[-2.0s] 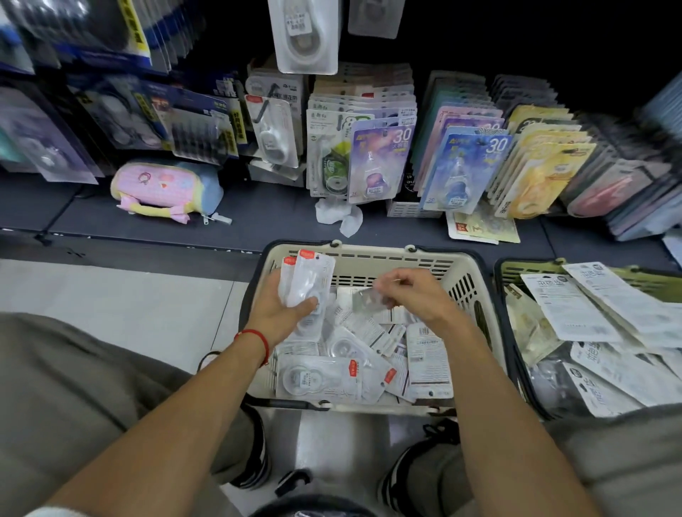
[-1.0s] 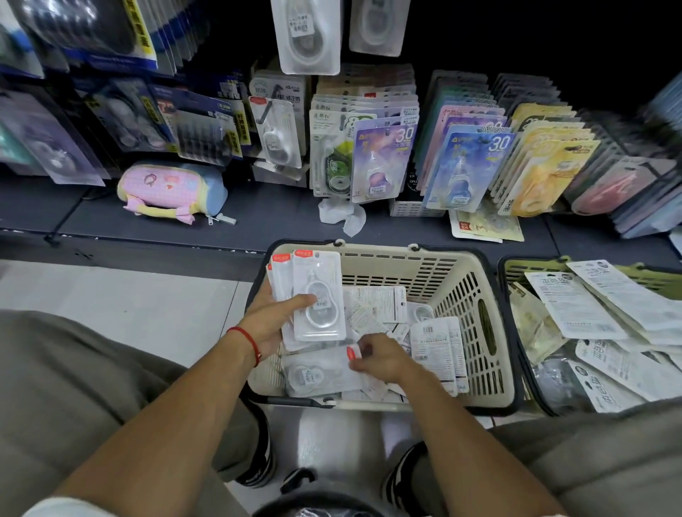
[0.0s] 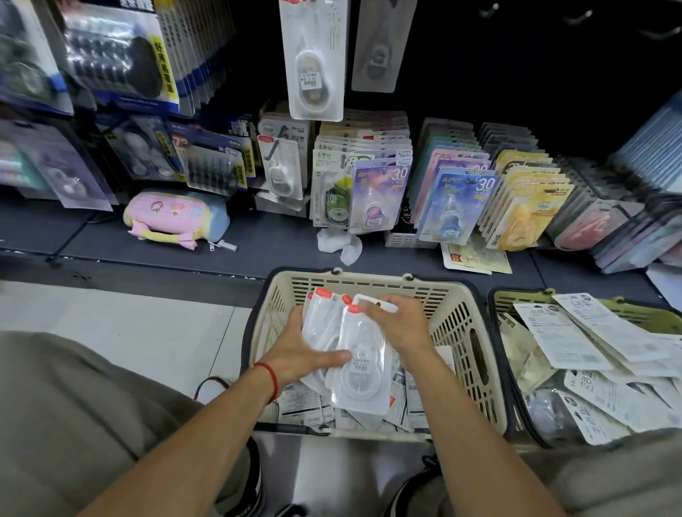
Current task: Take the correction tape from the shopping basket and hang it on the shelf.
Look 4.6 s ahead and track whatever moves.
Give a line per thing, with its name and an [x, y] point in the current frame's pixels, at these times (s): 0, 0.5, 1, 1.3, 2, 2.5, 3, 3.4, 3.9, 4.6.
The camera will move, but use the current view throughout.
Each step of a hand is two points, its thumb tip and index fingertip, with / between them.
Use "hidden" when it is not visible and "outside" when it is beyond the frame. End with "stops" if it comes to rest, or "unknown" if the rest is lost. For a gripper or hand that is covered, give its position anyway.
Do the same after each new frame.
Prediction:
white correction tape pack: hidden hidden [275, 292] [267, 291] [273, 227] [294, 108] [241, 39] [225, 29] [254, 50] [237, 50]
white correction tape pack: [320, 325] [306, 319] [288, 292] [280, 290] [288, 226] [304, 112] [257, 48] [242, 41] [265, 57] [249, 58]
white correction tape pack: [334, 325] [322, 324] [309, 297] [301, 295] [311, 234] [319, 116] [279, 50] [265, 42] [286, 58] [295, 80]
white correction tape pack: [362, 358] [357, 341] [335, 310] [331, 313] [332, 247] [342, 106] [320, 50] [307, 37] [332, 43] [387, 26]
white correction tape pack: [376, 306] [384, 329] [350, 295] [350, 298] [362, 252] [381, 130] [399, 58] [389, 58] [386, 20] hidden
left hand: [353, 357]/[323, 310] [340, 337]/[316, 306] [329, 314]/[297, 288] [317, 308]/[289, 284] [329, 241]/[298, 217] [362, 139]/[330, 104] [330, 99]/[268, 31] [321, 87]/[256, 26] [334, 75]/[290, 49] [314, 72]/[271, 48]
right hand: [356, 300]/[366, 307] [361, 298]/[366, 297] [347, 291]/[347, 284] [341, 306]/[347, 281] [347, 220]/[354, 233] [379, 107]/[387, 104] [394, 60]/[419, 34] [391, 44]/[402, 38] [350, 105]/[351, 101] [403, 68]/[406, 67]

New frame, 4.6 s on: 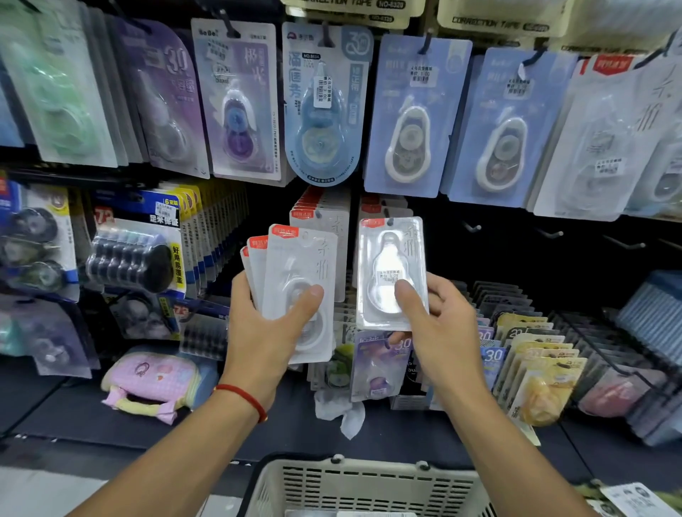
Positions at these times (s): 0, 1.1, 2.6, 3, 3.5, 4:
white correction tape pack: [247, 272] [328, 364] [303, 308] [319, 303] [382, 277] [381, 274]
white correction tape pack: [258, 272] [304, 296] [391, 273] [386, 258] hidden hidden
white correction tape pack: [300, 293] [377, 279] hidden hidden hidden hidden
left hand: [320, 290]/[279, 263] [314, 289]/[301, 277] [307, 306]/[298, 282] [321, 303]/[304, 275] [354, 332]/[349, 279] [348, 328]/[354, 292]
right hand: [403, 282]/[405, 274] [387, 298]/[401, 283] [408, 276]/[412, 267] [388, 302]/[397, 290] [398, 286]/[396, 278] [401, 290]/[421, 264]

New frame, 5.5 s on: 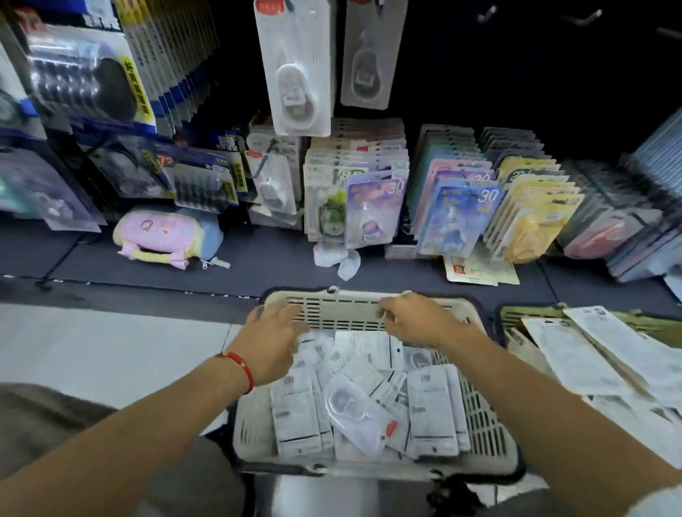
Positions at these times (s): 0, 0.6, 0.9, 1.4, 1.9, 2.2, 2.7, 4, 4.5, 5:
white correction tape pack: [359, 414] [356, 387] [370, 380] [331, 346] [349, 358] [331, 348] [309, 353] [313, 359] [304, 332] [261, 267]
white correction tape pack: hidden [377, 422] [385, 406] [375, 363] [368, 348] [353, 353] [335, 359] [340, 379] [342, 340] [300, 267]
white correction tape pack: [432, 410] [432, 410] [432, 410] [432, 410] [432, 410] [432, 410] [432, 410] [436, 418] [382, 314] [312, 260]
left hand: [287, 347]/[310, 321] [310, 393]/[322, 366] [365, 398]/[363, 339] [343, 355]/[321, 346] [373, 381]/[362, 340] [355, 393]/[350, 354] [342, 387]/[339, 363] [338, 385]/[324, 363] [340, 338]/[324, 326] [319, 272]/[304, 253]
right hand: [389, 318]/[380, 315] [367, 411]/[369, 391] [377, 395]/[381, 381] [394, 350]/[385, 334] [371, 326]/[383, 308] [429, 348]/[427, 341] [419, 418]/[429, 363] [435, 404]/[432, 359] [402, 327]/[406, 317] [333, 274]/[369, 223]

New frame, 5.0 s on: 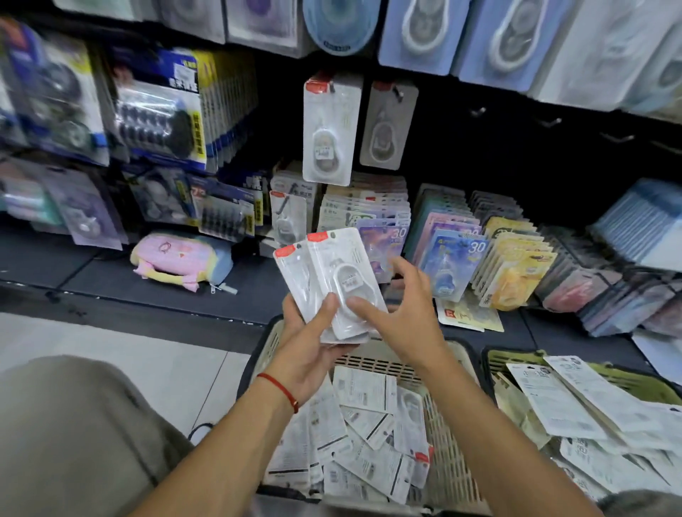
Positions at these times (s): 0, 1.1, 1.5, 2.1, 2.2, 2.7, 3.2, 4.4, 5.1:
white correction tape pack: [298, 286] [279, 145] [276, 140] [343, 229] [340, 223] [326, 195] [312, 166] [388, 158] [387, 152]
white correction tape pack: [320, 293] [305, 147] [299, 146] [331, 160] [324, 165] [314, 156] [354, 173] hidden hidden
white correction tape pack: [336, 288] [323, 158] [324, 156] [388, 158] [396, 151] [394, 148] [396, 126] hidden hidden
white correction tape pack: [350, 279] [402, 128] [398, 133] hidden hidden hidden hidden hidden hidden
left hand: [337, 298]/[321, 283] [326, 159]/[291, 136] [326, 158]/[294, 134] [339, 161]/[328, 153] [329, 160]/[317, 148] [319, 150]/[305, 140] [354, 168]/[325, 155] [354, 206]/[353, 164] [334, 204]/[339, 151]
right hand: [349, 301]/[380, 261] [405, 155]/[413, 150] [398, 166]/[420, 161] [395, 171]/[401, 165] [405, 161]/[412, 153] [405, 148]/[412, 146] [361, 184]/[364, 181] [391, 166]/[400, 156] [373, 196]/[374, 158]

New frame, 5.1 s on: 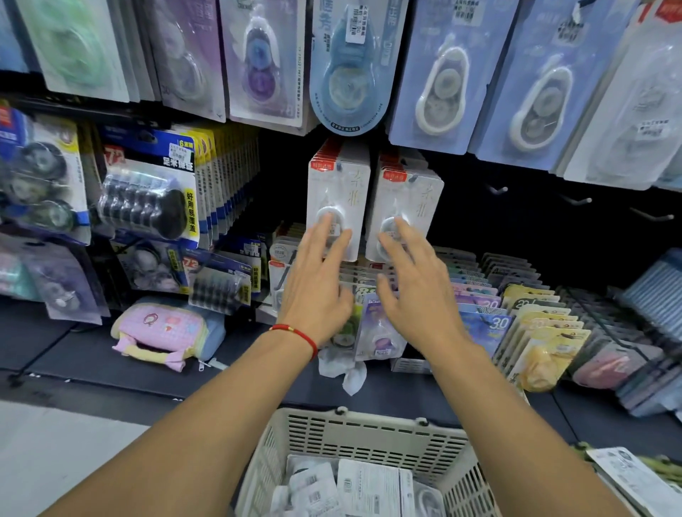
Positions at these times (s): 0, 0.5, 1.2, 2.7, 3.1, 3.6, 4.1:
white correction tape pack: hidden hidden outside [275, 485] [272, 458] [301, 431] [347, 343]
white correction tape pack: hidden hidden hidden [299, 479] [295, 474] [323, 466] [366, 353]
white correction tape pack: hidden hidden hidden outside outside [376, 487] [394, 368]
left hand: [341, 285]/[346, 228] [333, 296]/[341, 234] outside/[270, 461] [286, 493]/[275, 450] [283, 481]/[276, 451] [306, 467]/[299, 441] [388, 376]/[356, 330]
right hand: [385, 276]/[385, 235] [390, 271]/[384, 236] outside/[335, 508] outside outside/[349, 503] [391, 449]/[395, 458] [419, 323]/[413, 336]

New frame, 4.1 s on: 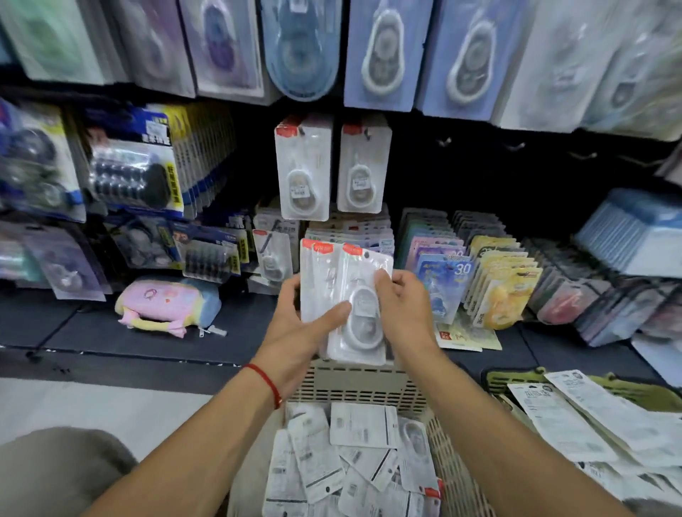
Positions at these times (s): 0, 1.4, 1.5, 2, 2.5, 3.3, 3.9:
white correction tape pack: [318, 286] [272, 191] [278, 196] [293, 210] [294, 201] [367, 195] [360, 200]
white correction tape pack: [332, 290] [310, 200] [319, 206] [372, 185] [366, 184] hidden hidden
white correction tape pack: [360, 305] [362, 168] [362, 168] hidden hidden hidden hidden
left hand: [349, 304]/[324, 274] [321, 201]/[277, 171] [329, 206]/[286, 177] [302, 204]/[281, 181] [302, 215]/[277, 177] [356, 245]/[336, 194] [319, 244]/[317, 196]
right hand: [380, 266]/[377, 279] [364, 202]/[380, 196] [349, 212]/[349, 217] [377, 200]/[392, 191] [373, 191]/[389, 190] [374, 195]/[375, 199] [370, 226]/[378, 193]

